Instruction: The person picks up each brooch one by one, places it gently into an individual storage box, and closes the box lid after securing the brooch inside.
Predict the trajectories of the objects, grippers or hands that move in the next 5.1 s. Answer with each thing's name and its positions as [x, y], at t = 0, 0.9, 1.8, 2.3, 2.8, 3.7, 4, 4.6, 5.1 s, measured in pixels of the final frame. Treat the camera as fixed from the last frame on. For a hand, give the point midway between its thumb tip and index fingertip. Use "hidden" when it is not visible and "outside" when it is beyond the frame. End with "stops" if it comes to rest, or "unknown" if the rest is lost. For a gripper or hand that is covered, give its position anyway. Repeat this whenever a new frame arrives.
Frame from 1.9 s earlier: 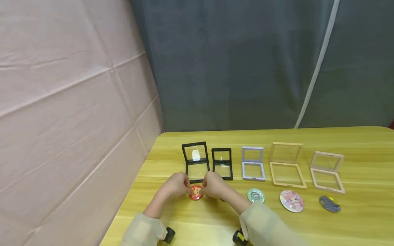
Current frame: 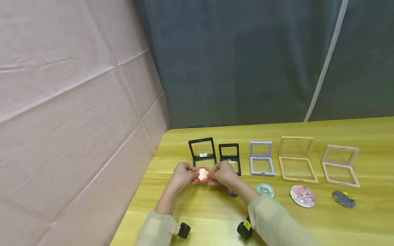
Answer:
red star brooch: [203, 175] [203, 169] stops
left hand: [198, 175] [198, 169] [198, 166] [198, 166] [198, 167] [200, 169] [200, 169] [199, 169] [192, 156]
right hand: [208, 178] [208, 171] [208, 167] [208, 168] [209, 169] [209, 169] [209, 169] [209, 170] [213, 170]

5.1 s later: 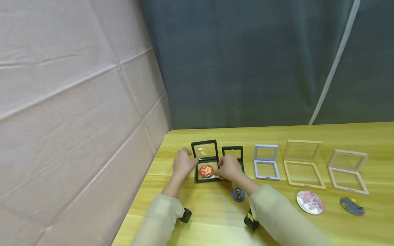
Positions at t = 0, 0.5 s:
left hand: [194, 158] [194, 143]
right hand: [216, 173] [214, 182]

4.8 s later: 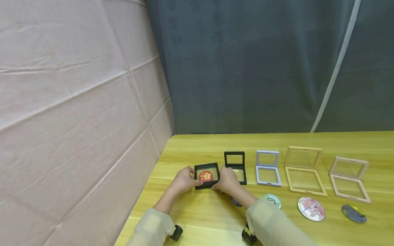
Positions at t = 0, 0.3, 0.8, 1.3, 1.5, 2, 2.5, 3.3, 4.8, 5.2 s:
blue portrait brooch: [238, 202] [238, 202] [238, 202] [238, 202] [238, 202] [238, 202] [238, 202] [239, 198] [239, 194] [239, 188]
left hand: [198, 179] [199, 180] [200, 179] [200, 179] [201, 178] [201, 178] [203, 179] [233, 201] [233, 194] [232, 189]
right hand: [215, 187] [215, 186] [215, 188] [215, 189] [215, 188] [216, 188] [226, 188] [246, 201] [246, 198] [244, 192]

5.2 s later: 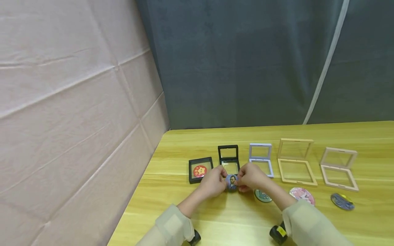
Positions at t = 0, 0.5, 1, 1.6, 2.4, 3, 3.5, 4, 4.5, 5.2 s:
blue portrait brooch: [232, 182] [231, 174] [231, 168] [229, 165] [229, 164] [230, 165] stops
left hand: [225, 183] [227, 175] [226, 169] [225, 164] [225, 165] stops
right hand: [237, 185] [237, 177] [235, 172] [234, 167] stops

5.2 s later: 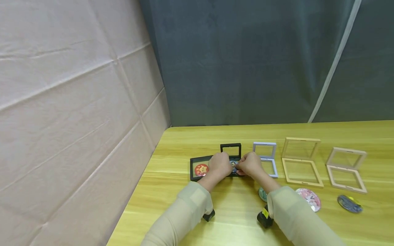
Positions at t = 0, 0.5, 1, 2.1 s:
left hand: [229, 167] [229, 166] [222, 159] [226, 150]
right hand: [238, 168] [239, 167] [242, 173] [241, 177]

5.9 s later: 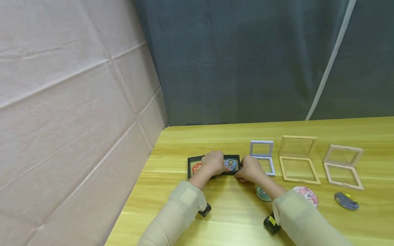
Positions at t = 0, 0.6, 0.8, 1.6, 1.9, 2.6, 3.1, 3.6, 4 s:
green round brooch: [264, 193] [264, 193] [264, 193] [266, 193] [266, 192] [265, 190] [265, 184] [265, 180] [264, 174]
left hand: [226, 168] [226, 163] [228, 158] [261, 197] [261, 198] [259, 192] [257, 185] [259, 179] [259, 173]
right hand: [238, 176] [249, 172] [257, 177] [274, 197] [274, 197] [272, 195] [273, 189] [273, 184] [272, 178]

